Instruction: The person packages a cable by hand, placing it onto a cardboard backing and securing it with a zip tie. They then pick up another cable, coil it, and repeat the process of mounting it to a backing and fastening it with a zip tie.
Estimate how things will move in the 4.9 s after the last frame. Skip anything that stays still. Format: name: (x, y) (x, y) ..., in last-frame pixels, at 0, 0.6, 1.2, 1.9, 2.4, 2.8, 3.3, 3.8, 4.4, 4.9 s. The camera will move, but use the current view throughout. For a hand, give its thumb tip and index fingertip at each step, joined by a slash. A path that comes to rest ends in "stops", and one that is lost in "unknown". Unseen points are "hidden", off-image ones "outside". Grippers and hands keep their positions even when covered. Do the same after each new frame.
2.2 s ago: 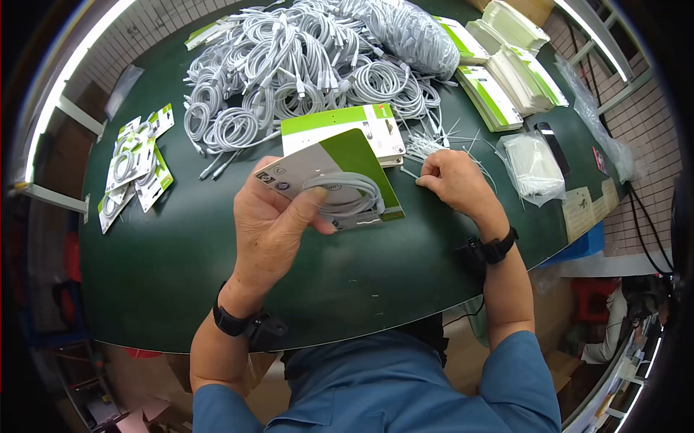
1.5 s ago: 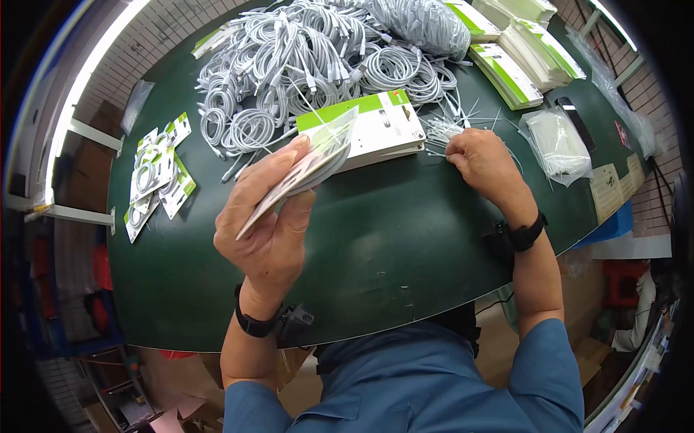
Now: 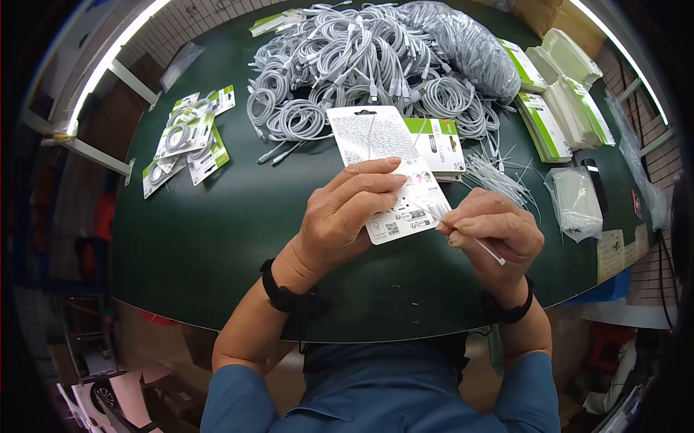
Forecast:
green and white card with attached coiled cable: (388, 173) (390, 179) (454, 270) (405, 230) (415, 214) (408, 210) (407, 212) (416, 228) stops
white zip tie: (474, 239) (449, 237) (475, 234) (426, 223) (432, 226) (426, 242) (431, 239) (441, 203) (430, 215) (432, 227)
left hand: (405, 215)/(388, 201) (410, 226)/(399, 210) (444, 268)/(445, 262) (392, 188)/(402, 183) (409, 203)/(412, 179) (398, 194)/(404, 173) (399, 195)/(404, 172) (415, 212)/(416, 192) stops
right hand: (440, 243)/(459, 227) (429, 233)/(433, 226) (455, 257)/(451, 248) (422, 235)/(410, 222) (427, 216)/(431, 212) (412, 248)/(426, 243) (412, 246)/(431, 240) (430, 206)/(447, 198) (439, 218)/(431, 206) (440, 223)/(440, 216)

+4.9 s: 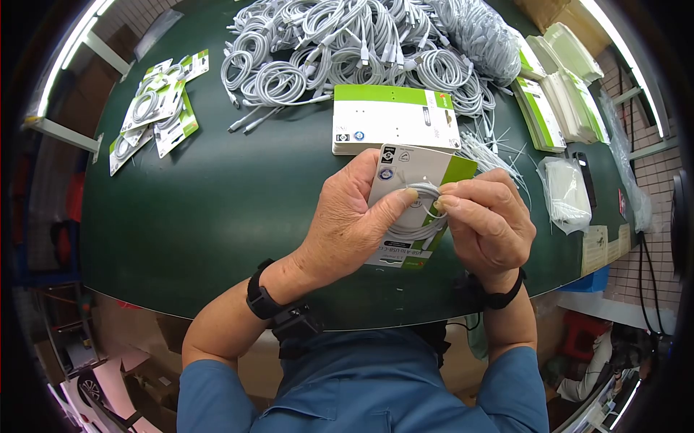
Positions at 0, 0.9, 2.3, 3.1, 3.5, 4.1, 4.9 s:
green and white card with attached coiled cable: (415, 208) (413, 211) (420, 227) (410, 225) (407, 229) (399, 178) (393, 191)
white zip tie: (432, 210) (431, 208) (436, 220) (437, 173) (443, 168) hidden hidden
left hand: (411, 196)/(415, 164) (415, 202)/(413, 171) (426, 217)/(430, 184) (435, 218)/(428, 184) (435, 215)/(421, 185) (394, 158)/(389, 136) (367, 192)/(370, 174)
right hand: (439, 205)/(445, 199) (436, 193)/(437, 186) (447, 186)/(437, 186) (441, 159)/(453, 167) (453, 150)/(458, 156) (434, 160)/(408, 153) (424, 194)/(407, 164)

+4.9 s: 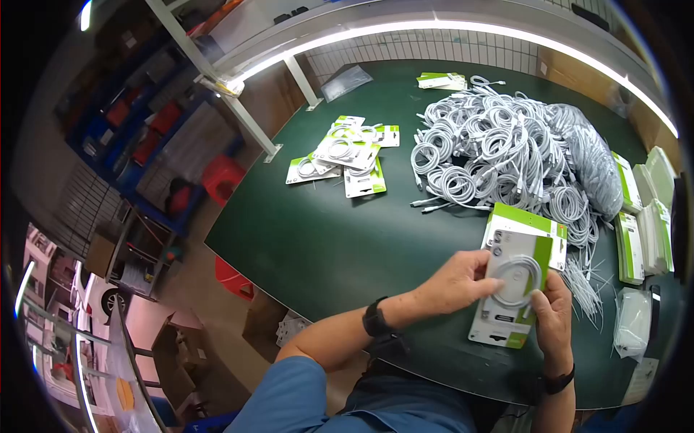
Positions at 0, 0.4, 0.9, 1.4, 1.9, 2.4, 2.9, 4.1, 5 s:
green and white card with attached coiled cable: (513, 288) (355, 128) (338, 132) stops
coiled white cable with long loose ends: (457, 186) (457, 186) (459, 184) (446, 184) (471, 225) stops
coiled white USB cable: hidden hidden hidden hidden (467, 153) (540, 226) (570, 259) (500, 289) (508, 296)
left hand: (502, 281)/(505, 271) (345, 143)/(353, 144) (449, 208)/(465, 196) (437, 181)/(435, 173) (463, 164)/(463, 160) (529, 254)/(547, 238) (531, 301)/(550, 290) (507, 257)/(515, 273) (512, 267)/(521, 279)
right hand: (532, 291)/(528, 271) (524, 292)/(521, 284) (516, 297)/(513, 292) (517, 298)/(514, 295) (515, 300)/(513, 296) (544, 285)/(529, 275) (587, 269)/(572, 252) (521, 285)/(505, 276) (532, 277)/(510, 280)

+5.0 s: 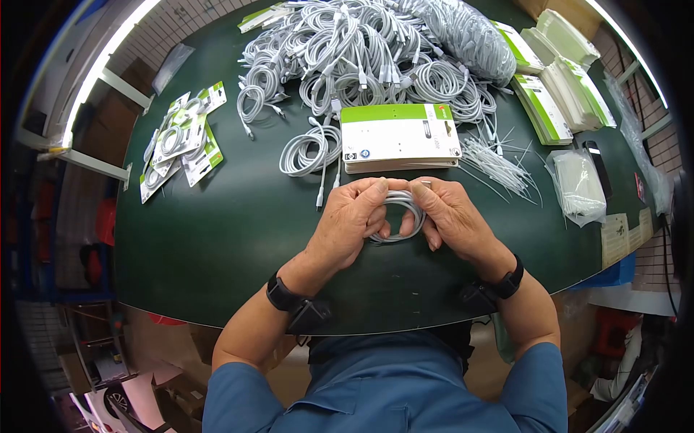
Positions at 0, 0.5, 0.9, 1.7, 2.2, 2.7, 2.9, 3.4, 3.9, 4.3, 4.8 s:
coiled white USB cable: (395, 215) (386, 210) (380, 219) (398, 206) (419, 173) (417, 186) (417, 188) (427, 205) (436, 185) (437, 168) (446, 164)
left hand: (383, 180)/(406, 187) (364, 167)/(391, 176) (375, 179)/(392, 197) (401, 189)/(340, 104) (443, 236)/(464, 171) (433, 223)/(444, 210) (426, 223)/(436, 211) (419, 237)/(441, 233) (423, 230)/(443, 224) (427, 211)/(439, 205) (428, 204)/(444, 198)
right hand: (415, 183)/(390, 194) (409, 193)/(387, 210) (397, 210)/(390, 231) (411, 204)/(412, 230) (443, 172)/(426, 183) (446, 190)/(432, 150) (444, 229)/(445, 156) (434, 247)/(439, 216) (450, 225)/(450, 198) (449, 211)/(451, 186) (454, 204)/(454, 176)

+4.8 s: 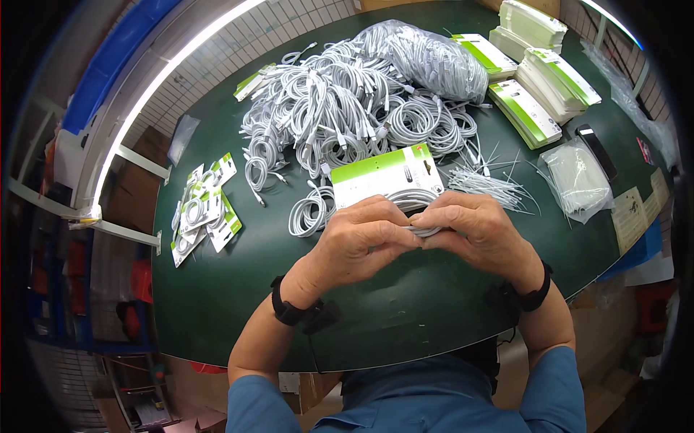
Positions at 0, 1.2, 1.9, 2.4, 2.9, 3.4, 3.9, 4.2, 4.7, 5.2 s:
coiled white USB cable: (412, 212) (444, 169) (390, 215) (377, 245) (372, 254) (372, 249) (372, 248) (376, 249) (378, 244) (377, 243)
green and white backing card: (385, 178) (392, 170) (392, 251) (373, 275) (378, 260) (375, 254) (377, 253) (381, 256) (381, 250) (379, 248)
left hand: (405, 249)/(414, 243) (378, 196)/(380, 167) (384, 257)/(385, 249) (348, 261)/(387, 272) (380, 287)/(394, 267) (376, 271)/(391, 258) (366, 249)/(375, 240) (371, 247)/(376, 237) (378, 251)/(379, 241) (375, 248)/(372, 229)
right hand: (427, 245)/(416, 223) (448, 198)/(450, 170) (401, 243)/(388, 229) (397, 270)/(377, 264) (397, 281)/(375, 274) (396, 286)/(378, 275) (394, 286)/(384, 265) stops

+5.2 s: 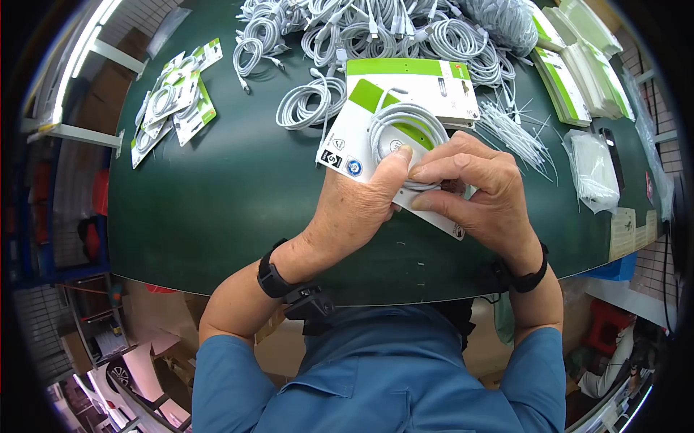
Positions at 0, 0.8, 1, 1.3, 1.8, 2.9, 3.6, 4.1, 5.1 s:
coiled white USB cable: (409, 146) (399, 146) (389, 144) (385, 141) (387, 149) (507, 339) (503, 321) (508, 349) (511, 343)
green and white backing card: (399, 157) (394, 150) (391, 151) (391, 149) (393, 153) (448, 286) (446, 277) (448, 292) (448, 290)
white zip tie: hidden hidden hidden (495, 144) (505, 144) (518, 216) (472, 166) (482, 228) (482, 212)
left hand: (406, 151)/(400, 130) (388, 153)/(384, 131) (383, 154)/(379, 135) (380, 149)/(371, 129) (379, 172)/(374, 150) (418, 281)/(460, 269) (420, 273)/(461, 262) (420, 289)/(462, 281) (424, 290)/(462, 275)
right hand: (417, 206)/(418, 180) (433, 182)/(434, 158) (507, 135)/(508, 125) (503, 157)/(508, 146) (502, 147)/(506, 143) (492, 213)/(498, 207) (468, 163)/(466, 162) (465, 237)/(472, 224) (463, 225)/(471, 212)

